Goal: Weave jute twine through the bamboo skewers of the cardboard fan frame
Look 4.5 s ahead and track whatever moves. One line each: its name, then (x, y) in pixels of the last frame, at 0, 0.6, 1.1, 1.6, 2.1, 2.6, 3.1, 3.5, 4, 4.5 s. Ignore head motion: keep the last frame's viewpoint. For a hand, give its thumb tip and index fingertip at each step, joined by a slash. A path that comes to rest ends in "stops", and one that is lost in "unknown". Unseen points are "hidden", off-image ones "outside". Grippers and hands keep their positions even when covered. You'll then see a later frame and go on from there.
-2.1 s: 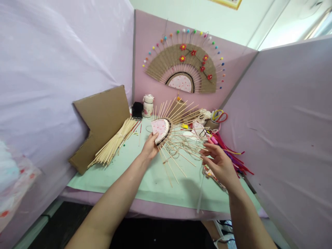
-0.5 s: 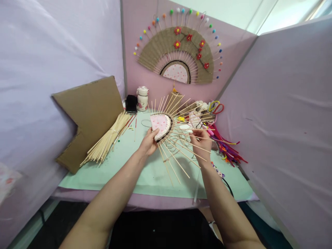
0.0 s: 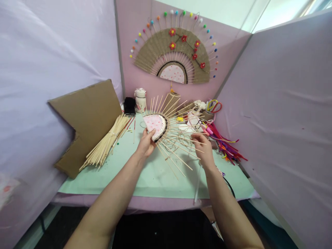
cardboard fan frame with bamboo skewers: (161, 127) (161, 124) (166, 126) (166, 126) (167, 126) (162, 124) (161, 122) (157, 120) (162, 123) (163, 124)
loose jute twine: (181, 142) (184, 143) (186, 145) (187, 146) (186, 146) (186, 145) (185, 146) (184, 142) stops
left hand: (157, 129)/(152, 126) (162, 131)/(154, 124) (164, 133)/(158, 124) (164, 134)/(159, 124) (164, 134)/(159, 123) (159, 131)/(154, 120) (158, 130)/(152, 119) (155, 128)/(149, 117) (161, 131)/(156, 122) (162, 131)/(157, 122)
right hand: (194, 138)/(192, 136) (197, 142)/(197, 138) (195, 139)/(192, 137) (197, 138)/(195, 138) (196, 142)/(195, 139) (205, 147)/(203, 144) (203, 147)/(201, 146) (205, 154)/(202, 153) (191, 147)/(191, 145) (191, 150)/(192, 147)

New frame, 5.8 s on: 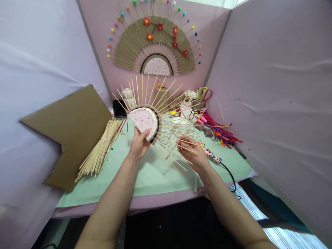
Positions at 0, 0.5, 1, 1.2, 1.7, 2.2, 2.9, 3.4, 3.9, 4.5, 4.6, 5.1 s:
cardboard fan frame with bamboo skewers: (150, 122) (151, 121) (143, 118) (143, 119) (144, 119) (146, 120) (145, 119) (146, 119) stops
floral-patterned hot glue gun: (209, 153) (209, 153) (204, 150) (210, 149) (203, 142) (189, 144) (188, 144) (189, 144) (189, 144) (192, 141) (192, 139) (190, 139)
left hand: (150, 130)/(144, 122) (149, 130)/(143, 121) (142, 128)/(135, 118) (142, 127)/(134, 118) (145, 129)/(134, 118) (146, 131)/(134, 120) (146, 131)/(135, 121) stops
right hand: (181, 143)/(181, 139) (187, 147)/(186, 143) (206, 159)/(206, 147) (211, 153)/(210, 147) (202, 149)/(198, 152) (187, 149)/(193, 160) (187, 148)/(188, 157) (187, 148)/(188, 157) (187, 149)/(187, 158) (190, 146)/(193, 158) (190, 145)/(193, 157) (188, 144)/(187, 152)

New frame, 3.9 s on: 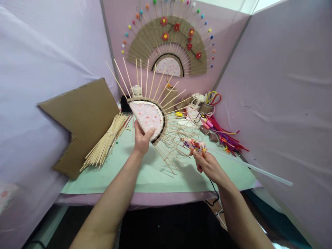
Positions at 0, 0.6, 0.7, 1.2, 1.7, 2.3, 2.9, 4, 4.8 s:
cardboard fan frame with bamboo skewers: (155, 117) (155, 118) (156, 118) (156, 117) (157, 118) (157, 117) (154, 118) (165, 121) (164, 121)
floral-patterned hot glue gun: (196, 146) (200, 143) (200, 142) (197, 141) (198, 141) (197, 142) (220, 141) (207, 152) (207, 153)
left hand: (155, 128)/(144, 119) (155, 129)/(145, 118) (155, 129)/(145, 118) (156, 129)/(145, 118) (156, 130)/(145, 118) (156, 130)/(145, 118) (154, 127)/(145, 117) (157, 128)/(158, 122) (157, 129)/(159, 122)
right hand: (193, 151)/(192, 159) (196, 148)/(198, 161) (196, 147)/(198, 160) (194, 146)/(192, 154) (194, 146)/(194, 158) (195, 147)/(194, 155) (218, 145)/(207, 149) (212, 155)/(201, 165) (212, 156)/(205, 169)

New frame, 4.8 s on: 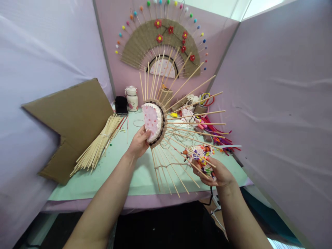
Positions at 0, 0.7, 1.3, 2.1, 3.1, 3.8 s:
cardboard fan frame with bamboo skewers: (159, 122) (157, 122) (161, 126) (163, 127) stops
loose jute twine: (177, 140) (177, 140) (178, 141) (178, 140) (184, 140) (185, 139)
floral-patterned hot glue gun: (201, 154) (209, 152) (212, 154) stops
right hand: (205, 157)/(198, 169) (207, 153)/(208, 154) (185, 150)/(181, 151) (186, 143)/(182, 147) (200, 144)/(205, 144) (209, 146)/(214, 141)

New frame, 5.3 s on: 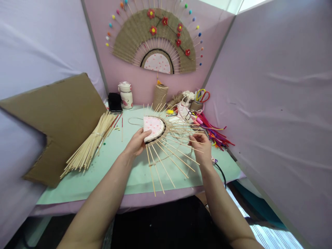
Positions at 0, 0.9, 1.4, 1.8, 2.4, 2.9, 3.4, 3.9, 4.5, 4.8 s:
left hand: (153, 131)/(152, 129) (149, 128)/(147, 125) (151, 128)/(149, 122) (151, 128)/(149, 122) (152, 128)/(149, 122) (153, 129)/(150, 123) (154, 131)/(151, 124) (154, 131)/(151, 124) (151, 128)/(148, 122) (150, 128)/(147, 123)
right hand: (189, 135)/(193, 136) (198, 137)/(200, 136) (187, 143)/(183, 140) (186, 144)/(183, 141) (186, 144)/(184, 141) (183, 155)/(180, 158) (178, 157)/(182, 160) (177, 156)/(180, 159) (189, 152)/(177, 152) (190, 152)/(179, 151)

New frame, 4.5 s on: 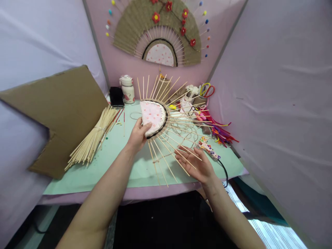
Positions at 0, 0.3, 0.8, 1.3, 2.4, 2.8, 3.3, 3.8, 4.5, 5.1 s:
cardboard fan frame with bamboo skewers: (160, 117) (159, 118) (159, 118) (158, 118) (143, 114) (147, 116) (158, 119) stops
floral-patterned hot glue gun: (207, 147) (207, 147) (207, 147) (207, 147) (220, 134) (231, 139) (203, 141) (200, 141) (199, 142) (210, 138)
left hand: (152, 123)/(149, 117) (152, 123)/(148, 117) (153, 123)/(149, 117) (152, 123)/(148, 117) (137, 117)/(135, 112) (143, 119)/(137, 114) (152, 124)/(147, 118) stops
right hand: (191, 147)/(179, 147) (192, 147)/(181, 147) (196, 144)/(185, 146) (198, 152)/(193, 143) (221, 145)/(221, 139) (222, 147)/(215, 144) (199, 147)/(202, 158) (197, 146)/(195, 153) (197, 147)/(194, 154) (205, 144)/(205, 154)

